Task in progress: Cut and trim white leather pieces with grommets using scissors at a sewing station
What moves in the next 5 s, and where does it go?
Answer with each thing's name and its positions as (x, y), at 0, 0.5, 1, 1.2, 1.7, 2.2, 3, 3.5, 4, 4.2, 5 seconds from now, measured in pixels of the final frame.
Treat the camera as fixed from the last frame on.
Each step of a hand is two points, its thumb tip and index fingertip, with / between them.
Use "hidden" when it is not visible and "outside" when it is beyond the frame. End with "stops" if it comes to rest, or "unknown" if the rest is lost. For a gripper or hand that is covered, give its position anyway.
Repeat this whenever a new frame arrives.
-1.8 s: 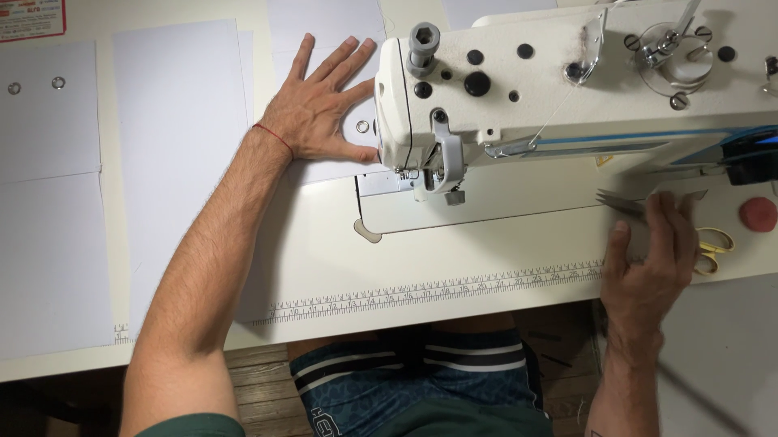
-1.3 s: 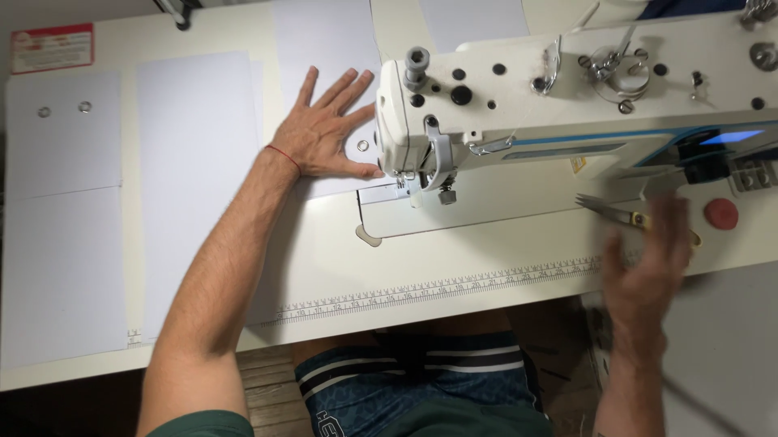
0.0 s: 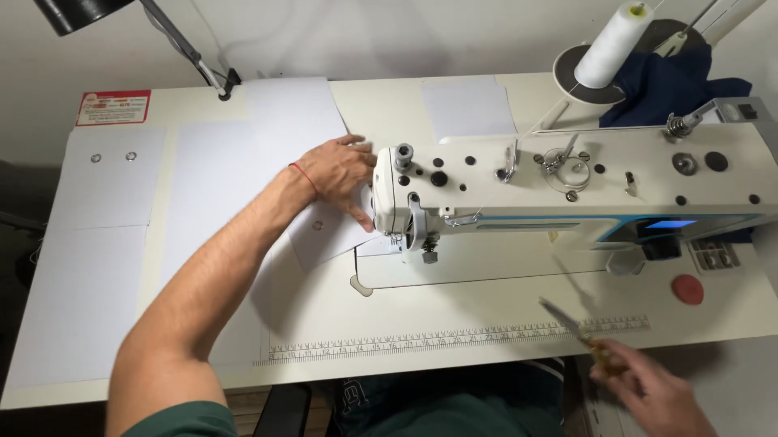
gold-handled scissors: (586, 339) (382, 346) (361, 296) (458, 342) (559, 315) (501, 345) (444, 366) outside (340, 402) (343, 404) (553, 307)
long white leather piece with grommets: (310, 152) (240, 215) (232, 234) (242, 327) (383, 422) (383, 334) (381, 337) (383, 337) (380, 335) (380, 335) (371, 338)
left hand: (370, 235)/(359, 188) (299, 238)/(245, 206) (262, 221)/(229, 223) (254, 330)/(255, 334) (334, 340)/(320, 347) (337, 281)/(334, 275) (312, 369)/(304, 367) (307, 364)/(303, 359) (305, 378)/(305, 369) (276, 362)/(275, 357) (353, 233)/(354, 247)
right hand: (604, 385)/(600, 338) (410, 364)/(371, 381) (365, 317)/(360, 326) (465, 373)/(454, 351) (564, 353)/(567, 317) (509, 372)/(504, 344) (453, 387)/(436, 384) outside (350, 420)/(343, 433) (357, 420)/(350, 434) (545, 343)/(559, 316)

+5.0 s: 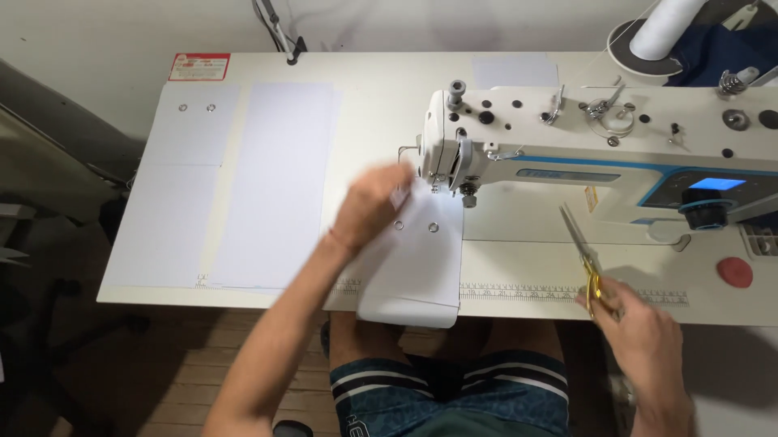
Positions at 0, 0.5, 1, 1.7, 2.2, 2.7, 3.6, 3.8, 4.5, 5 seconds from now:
gold-handled scissors: (591, 269) (583, 233) stops
long white leather piece with grommets: (411, 279) (407, 285) (395, 294) (391, 291) (390, 283) (391, 277) stops
left hand: (404, 176)/(403, 190) (444, 314)/(453, 241) (434, 303)/(436, 223) (430, 285)/(429, 208) (431, 288)/(429, 207) (430, 286)/(430, 208) (425, 293)/(426, 206) (425, 293)/(426, 205) (424, 296)/(426, 207) (428, 288)/(425, 199)
right hand: (579, 304)/(596, 282) (529, 306)/(531, 297) (428, 353)/(433, 359) (422, 362)/(429, 334) (437, 351)/(441, 331) (480, 195)/(473, 197) (617, 254)/(612, 251) (618, 255)/(611, 256) (588, 265)/(605, 255) (433, 336)/(437, 332)

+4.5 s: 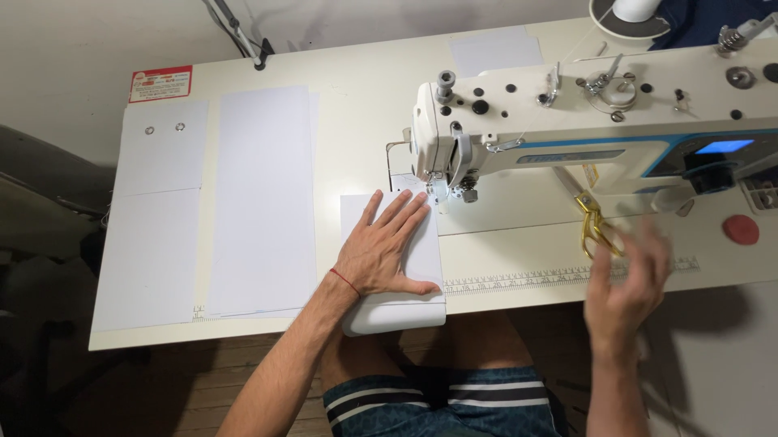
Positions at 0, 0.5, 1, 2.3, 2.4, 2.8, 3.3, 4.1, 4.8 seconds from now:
long white leather piece with grommets: (394, 279) (397, 275) (396, 270) (394, 261) (394, 258) (393, 249) (396, 244) stops
left hand: (437, 296)/(427, 204) (440, 287)/(426, 195) (438, 277)/(425, 189) (434, 254)/(415, 171) (434, 250)/(418, 165) (435, 241)/(417, 156) (438, 229)/(426, 151) (430, 236)/(425, 171) (428, 222)/(415, 172)
right hand: (602, 243)/(618, 230) (453, 337)/(456, 331) (433, 313)/(440, 285) (427, 289)/(439, 259) (427, 287)/(439, 257) (426, 279)/(439, 248) (422, 270)/(437, 241) (432, 288)/(440, 257) (454, 292)/(463, 263)

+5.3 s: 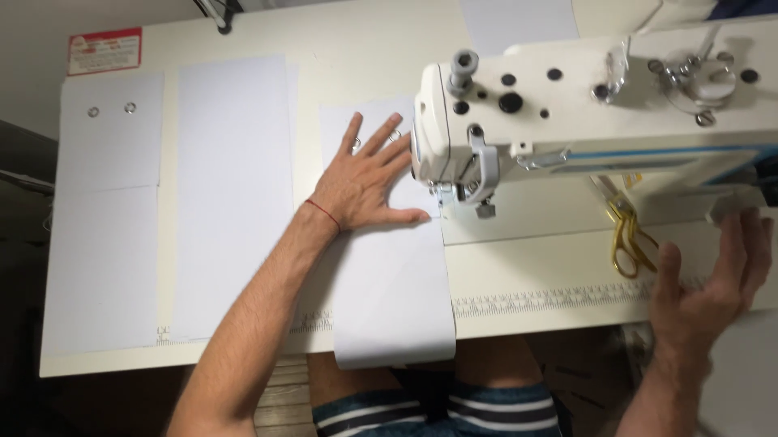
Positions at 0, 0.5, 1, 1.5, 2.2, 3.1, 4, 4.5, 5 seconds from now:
gold-handled scissors: (621, 217) (621, 217) (621, 217) (621, 217) (621, 217) (625, 227) (479, 255) (381, 273) (402, 270)
long white leather piece with grommets: (389, 240) (389, 229) (389, 224) (389, 220) (387, 219) (392, 215) (330, 218) (308, 270) (254, 329)
left hand: (427, 218)/(428, 141) (426, 206)/(425, 127) (425, 197)/(424, 124) (423, 190)/(427, 114) (424, 189)/(427, 122) (372, 175)/(325, 137) (301, 174)/(279, 161) (267, 248)/(243, 216) (228, 317)/(218, 266)
right hand: (669, 247)/(733, 216) (652, 245)/(720, 211) (652, 242)/(722, 212) (654, 242)/(721, 213) (668, 235)/(689, 221) (636, 272)/(668, 243) unknown

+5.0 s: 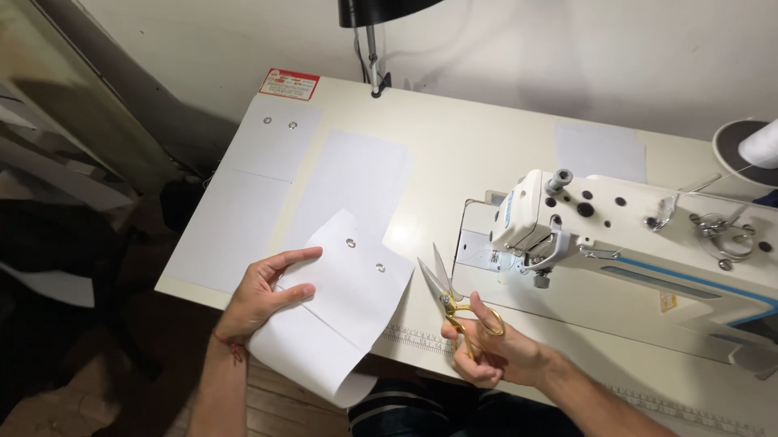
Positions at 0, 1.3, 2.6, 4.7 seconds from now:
gold-handled scissors: (451, 307) (440, 334) (467, 331) (657, 343)
long white leather piece with grommets: (328, 310) (304, 323) (206, 231) (241, 197)
small square white leather piece with grommets: (601, 155) (601, 155) (601, 155) (604, 191)
left hand: (316, 292)/(320, 254) (284, 300)/(305, 272) (178, 201)/(160, 158) (580, 166)/(581, 153)
right hand: (474, 298)/(460, 345) (451, 340)/(458, 370) (472, 369)/(477, 363) (562, 356)/(559, 358)

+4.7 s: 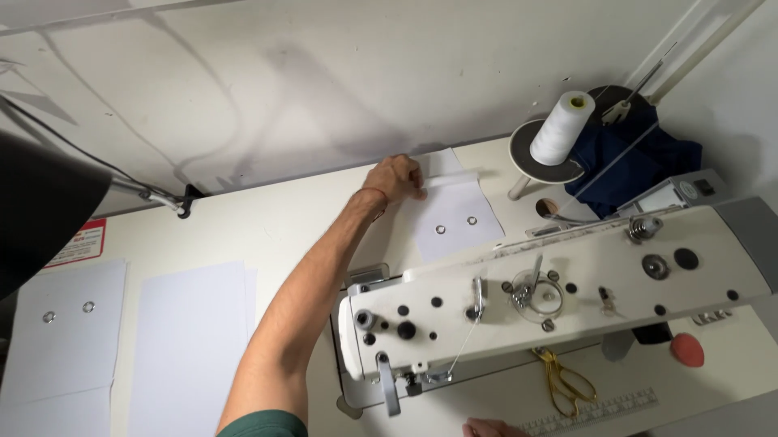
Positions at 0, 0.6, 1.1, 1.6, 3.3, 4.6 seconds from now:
small square white leather piece with grommets: (452, 216) (174, 369) outside (440, 425) (459, 429) outside
long plain white leather piece: (188, 364) (188, 364) (199, 407) (190, 368) (267, 380) (254, 365)
left hand: (424, 198)/(419, 185) (124, 350)/(113, 361) outside outside outside outside
right hand: (477, 409)/(476, 412) (472, 414)/(474, 404) outside/(397, 436) (443, 428)/(444, 419) (483, 427)/(487, 410) (334, 424)/(336, 388)

